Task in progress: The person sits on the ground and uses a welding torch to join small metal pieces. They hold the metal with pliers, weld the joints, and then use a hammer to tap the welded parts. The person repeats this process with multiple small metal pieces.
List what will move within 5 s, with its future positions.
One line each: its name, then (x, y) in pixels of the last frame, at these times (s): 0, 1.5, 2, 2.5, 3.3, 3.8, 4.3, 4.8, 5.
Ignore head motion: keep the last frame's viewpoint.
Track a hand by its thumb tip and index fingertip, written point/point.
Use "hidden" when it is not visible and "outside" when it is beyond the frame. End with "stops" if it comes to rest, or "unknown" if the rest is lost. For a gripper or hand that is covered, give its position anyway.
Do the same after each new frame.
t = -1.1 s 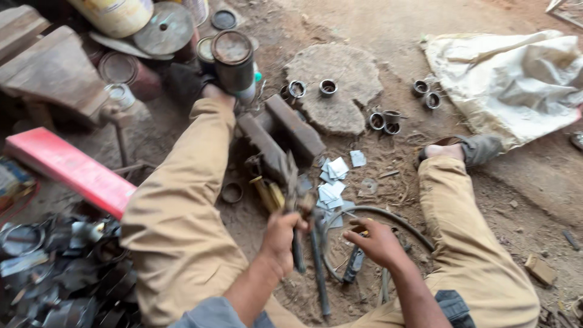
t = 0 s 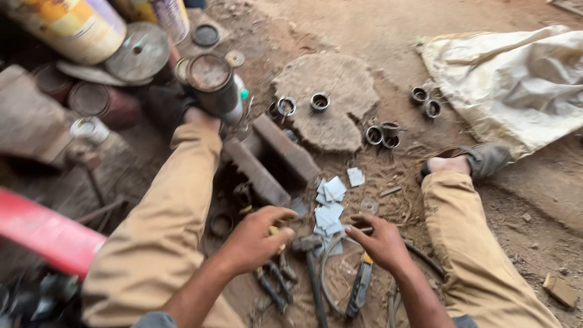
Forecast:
short metal tube with pin: (373, 136) (319, 214) (303, 218) (289, 215) (290, 214) (293, 214) (295, 213) (306, 217) (307, 222)
small flat metal plate: hidden hidden hidden hidden hidden hidden hidden (428, 174) (365, 222)
left hand: (290, 233)/(293, 218) (324, 248)/(308, 190) (315, 230)/(303, 200) (304, 222)/(289, 204) (310, 223)/(292, 209) (298, 223)/(292, 208) (296, 221)/(294, 207) (309, 227)/(301, 211) (312, 232)/(303, 215)
right hand: (345, 228)/(351, 216) (339, 217)/(332, 221) (339, 205)/(340, 202) (325, 206)/(342, 196) (332, 196)/(332, 176) (337, 197)/(334, 179) (342, 194)/(343, 186) (413, 188)/(419, 185) (377, 229)/(380, 229)

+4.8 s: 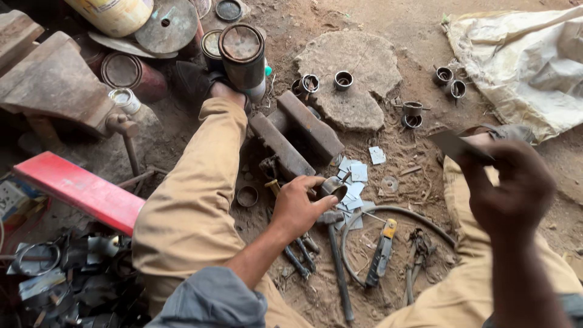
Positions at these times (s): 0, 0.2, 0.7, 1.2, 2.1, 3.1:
short metal tube with pin: (332, 190) (332, 194) (330, 194) (338, 200) (338, 193) (337, 193)
small flat metal plate: (458, 148) (388, 197) (391, 192) (372, 199) (398, 208) (375, 207)
left hand: (334, 200)/(325, 185) (337, 205)/(327, 189) (338, 206)/(331, 189) (343, 213)/(339, 196) (343, 215)/(339, 198) (347, 212)/(342, 196)
right hand: (442, 161)/(448, 159) (400, 203)/(403, 203) (397, 201)/(398, 203) (395, 208)/(398, 208) (405, 211)/(409, 211) (375, 217)/(378, 223)

